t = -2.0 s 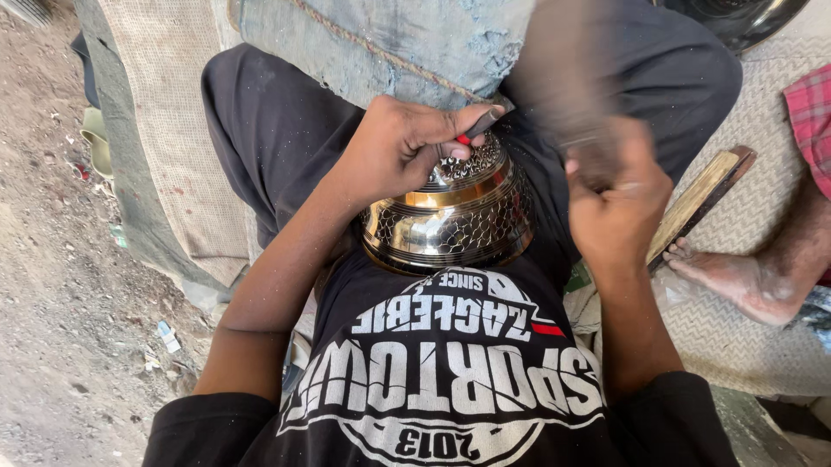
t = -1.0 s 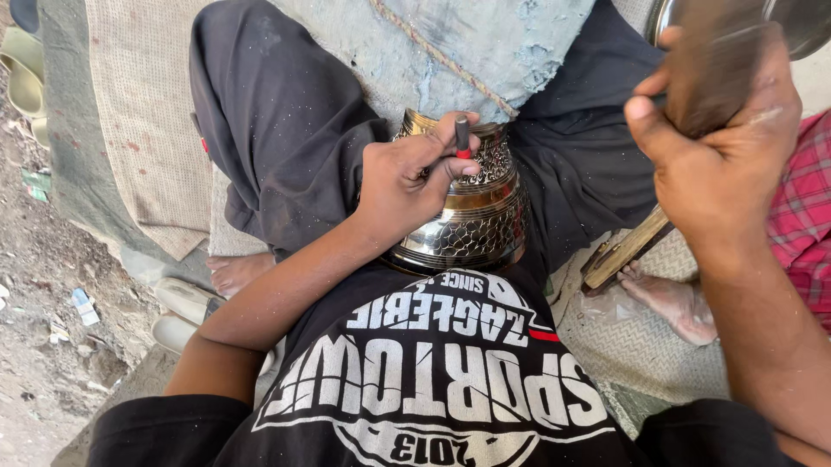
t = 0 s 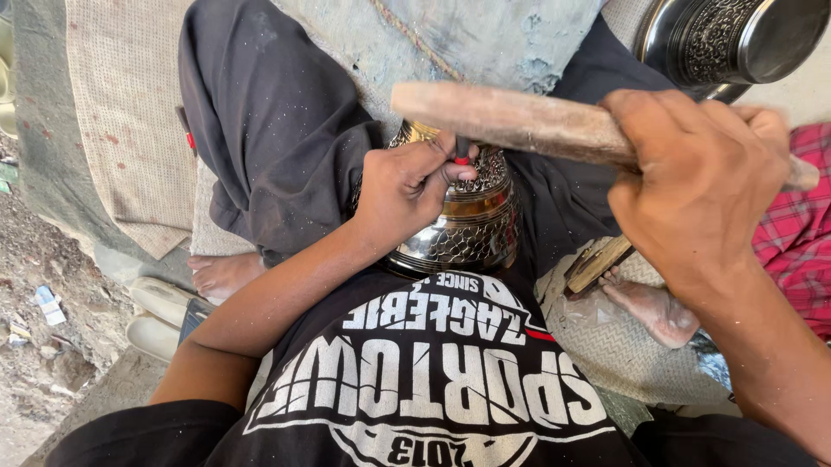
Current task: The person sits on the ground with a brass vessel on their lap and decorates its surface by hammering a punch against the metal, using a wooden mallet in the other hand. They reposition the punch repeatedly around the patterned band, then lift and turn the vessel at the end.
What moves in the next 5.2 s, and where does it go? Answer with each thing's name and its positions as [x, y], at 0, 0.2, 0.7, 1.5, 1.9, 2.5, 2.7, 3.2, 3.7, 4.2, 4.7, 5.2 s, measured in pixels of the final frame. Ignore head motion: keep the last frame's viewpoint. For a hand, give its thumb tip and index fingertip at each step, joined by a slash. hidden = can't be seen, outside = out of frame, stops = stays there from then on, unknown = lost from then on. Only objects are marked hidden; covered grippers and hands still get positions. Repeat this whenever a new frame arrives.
metal punch with red band: [462, 156] [462, 156] [455, 147] [457, 154] [455, 155] [455, 155] [453, 154] [470, 152] [466, 150] [462, 152] [463, 147] [401, 128]
wooden mallet stick: [571, 131] [563, 130] [654, 71] [605, 96] [608, 102] [593, 105] [578, 112] [596, 125] [707, 130] [590, 155] [578, 142] [543, 163]
left hand: [454, 160]/[470, 132] [454, 162]/[467, 145] [455, 165]/[463, 123] [453, 161]/[468, 121] [457, 164]/[468, 123] [459, 165]/[468, 125] [458, 165]/[467, 149] [437, 162]/[491, 119] [458, 158]/[483, 118] [448, 154]/[479, 131] [440, 153]/[482, 122] [418, 144]/[421, 90]
right hand: [644, 148]/[619, 115] [634, 151]/[611, 112] [633, 127]/[631, 95] [618, 141]/[622, 92] [619, 142]/[631, 100] [616, 156]/[619, 110] [613, 166]/[618, 113] [655, 188]/[651, 141] [632, 163]/[669, 105] [647, 176]/[639, 134] [626, 192]/[624, 154] [556, 222]/[574, 196]

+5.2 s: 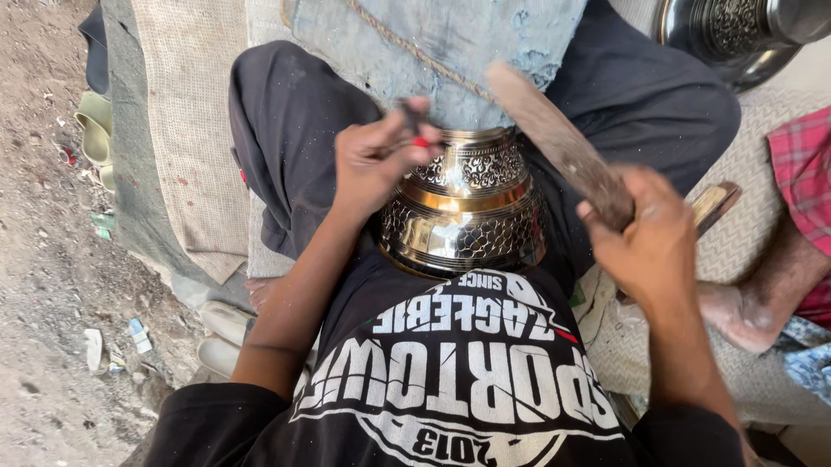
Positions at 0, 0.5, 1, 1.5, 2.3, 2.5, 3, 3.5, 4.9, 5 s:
metal punch with red band: [415, 130] [398, 120] [383, 112] [428, 128] [486, 148] [486, 148] [485, 148] [484, 145] [469, 139] [469, 139]
wooden mallet stick: [566, 149] [541, 205] [572, 190] [624, 147] [665, 41] [595, 67] [608, 108] [579, 95] [588, 84] [577, 70]
engraved brass vessel: [462, 205] [457, 202] [468, 200] [481, 195] stops
left hand: [434, 144]/[430, 91] [440, 93]/[444, 69] [400, 94]/[378, 54] [448, 148]/[422, 90] [491, 159]/[484, 117] [482, 159]/[484, 119] [490, 155]/[488, 119] [477, 157]/[490, 121] [465, 144]/[473, 107] [465, 148]/[473, 106]
right hand: [588, 209]/[605, 179] [531, 269]/[548, 236] [544, 234]/[558, 239] [573, 203]/[585, 176] [656, 85]/[650, 26] [678, 102]/[653, 48] [695, 137]/[664, 62] [673, 125]/[643, 80] [682, 103]/[626, 25] [681, 111]/[629, 31]

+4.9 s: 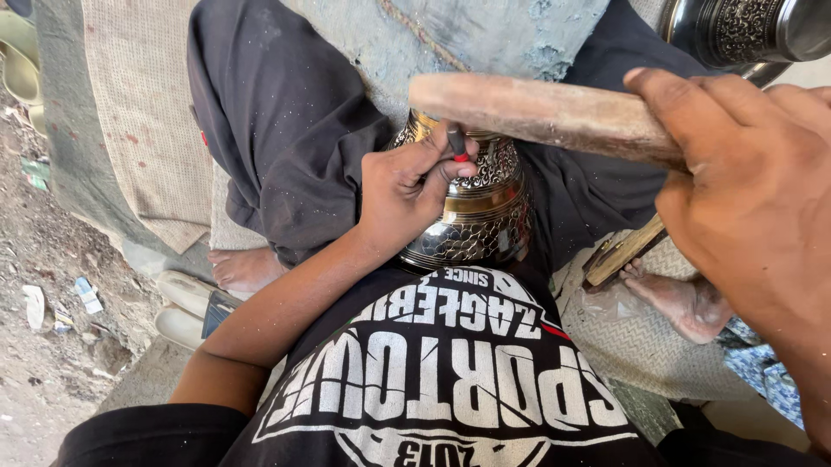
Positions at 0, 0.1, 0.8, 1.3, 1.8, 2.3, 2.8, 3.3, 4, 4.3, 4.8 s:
wooden mallet stick: [591, 123] [581, 106] [578, 125] [543, 99] [571, 81] [671, 78] [565, 121] [553, 104] [558, 139] [591, 122] [687, 118]
left hand: [455, 154]/[467, 119] [455, 158]/[467, 118] [457, 153]/[469, 128] [459, 161]/[468, 149] [458, 160]/[462, 109] [447, 155]/[463, 109] [448, 151]/[458, 129] [448, 147]/[461, 149] [450, 152]/[458, 144] [433, 153]/[474, 127] [442, 146]/[463, 111]
right hand: [678, 157]/[639, 73] [676, 164]/[641, 78] [652, 153]/[623, 95] [635, 157]/[603, 98] [657, 130]/[629, 92] [629, 118]/[641, 61] [646, 154]/[626, 85] [626, 151]/[623, 92] [633, 164]/[624, 122] [662, 173]/[651, 116] [645, 147]/[675, 83]

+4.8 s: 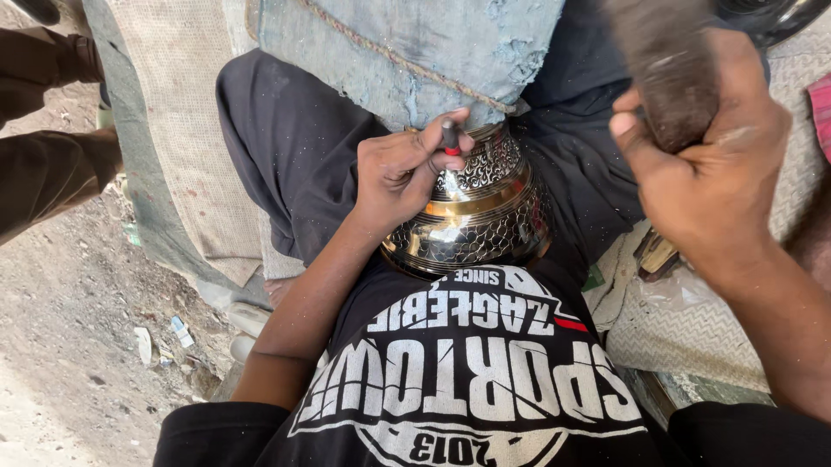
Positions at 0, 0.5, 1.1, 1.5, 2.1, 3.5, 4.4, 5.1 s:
metal punch with red band: [452, 144] [448, 148] [446, 145] [395, 122] hidden [486, 122] [487, 126] [484, 129]
wooden mallet stick: [669, 78] [566, 126] [548, 118] [544, 139] [536, 208] [702, 29] [578, 58] [575, 90]
engraved brass vessel: [469, 206] [469, 206] [469, 206] [469, 206] [453, 200] [480, 197] stops
left hand: [443, 152]/[452, 115] [445, 143]/[459, 131] [443, 153]/[448, 122] [410, 130]/[401, 82] [453, 70]/[480, 77] [476, 136]/[491, 87] [488, 138]/[489, 98] [490, 139]/[487, 113]
right hand: [633, 116]/[645, 45] [645, 148]/[612, 85] [647, 159]/[607, 112] [592, 195]/[596, 153] [535, 269]/[550, 255] [665, 93]/[686, 67] [689, 95]/[657, 55] [650, 102]/[629, 66]

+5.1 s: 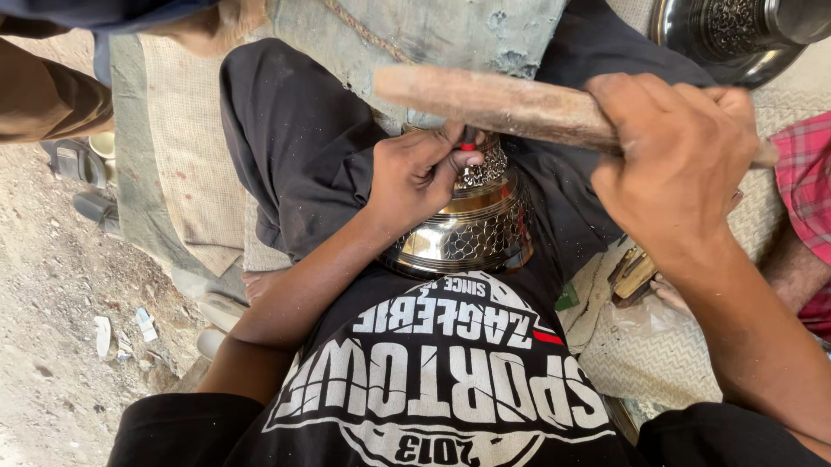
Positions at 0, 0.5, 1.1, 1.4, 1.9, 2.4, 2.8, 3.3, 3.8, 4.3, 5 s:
metal punch with red band: [467, 143] [468, 139] [469, 142] [469, 143] [468, 145] [466, 142] [469, 142] [469, 138] [482, 137] [491, 141] [483, 149]
wooden mallet stick: [552, 114] [556, 72] [584, 67] [578, 66] [532, 110] [533, 101] [536, 109] [535, 76] [544, 94] [669, 78] [555, 152]
left hand: [473, 153]/[471, 127] [473, 154]/[474, 123] [465, 156]/[474, 106] [461, 156]/[472, 135] [468, 157]/[474, 112] [465, 153]/[473, 112] [466, 153]/[477, 108] [453, 152]/[476, 110] [453, 152]/[482, 128] [450, 151]/[503, 132] [453, 156]/[482, 153]
right hand: [619, 133]/[601, 97] [578, 119]/[592, 79] [636, 121]/[628, 66] [586, 118]/[577, 74] [616, 132]/[589, 102] [607, 137]/[580, 88] [607, 125]/[586, 101] [578, 125]/[586, 97] [626, 142]/[616, 108] [585, 166]/[624, 124] [605, 216]/[606, 181]

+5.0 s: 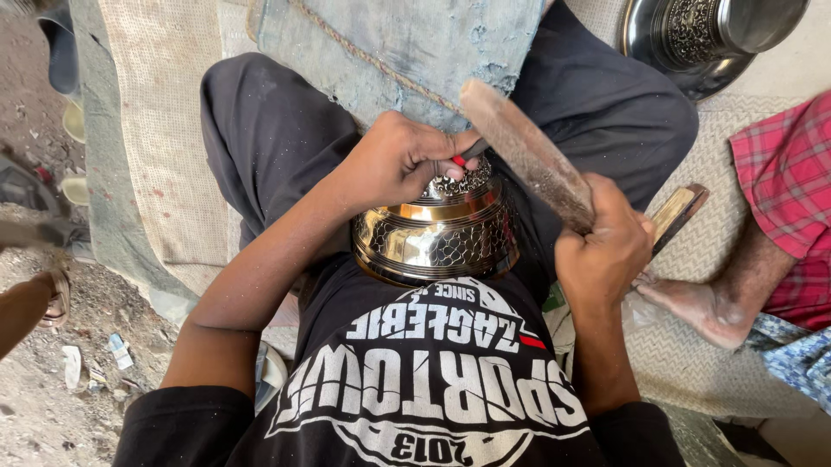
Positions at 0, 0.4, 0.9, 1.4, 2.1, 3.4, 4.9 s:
metal punch with red band: [466, 156] [463, 156] [466, 143] [407, 139] [338, 133] [450, 141] [448, 140]
wooden mallet stick: [532, 158] [529, 161] [532, 135] [524, 213] [559, 158] [538, 64] [570, 72]
left hand: [437, 163]/[465, 160] [431, 163]/[461, 162] [450, 155]/[481, 131] [388, 117]/[386, 97] [352, 133]/[331, 97] [447, 154]/[455, 119] [445, 153]/[449, 117]
right hand: [581, 217]/[580, 184] [582, 215]/[578, 188] [560, 206]/[573, 174] [503, 274]/[515, 263] [545, 182]/[530, 182] [568, 100]/[567, 73] [561, 125]/[561, 95]

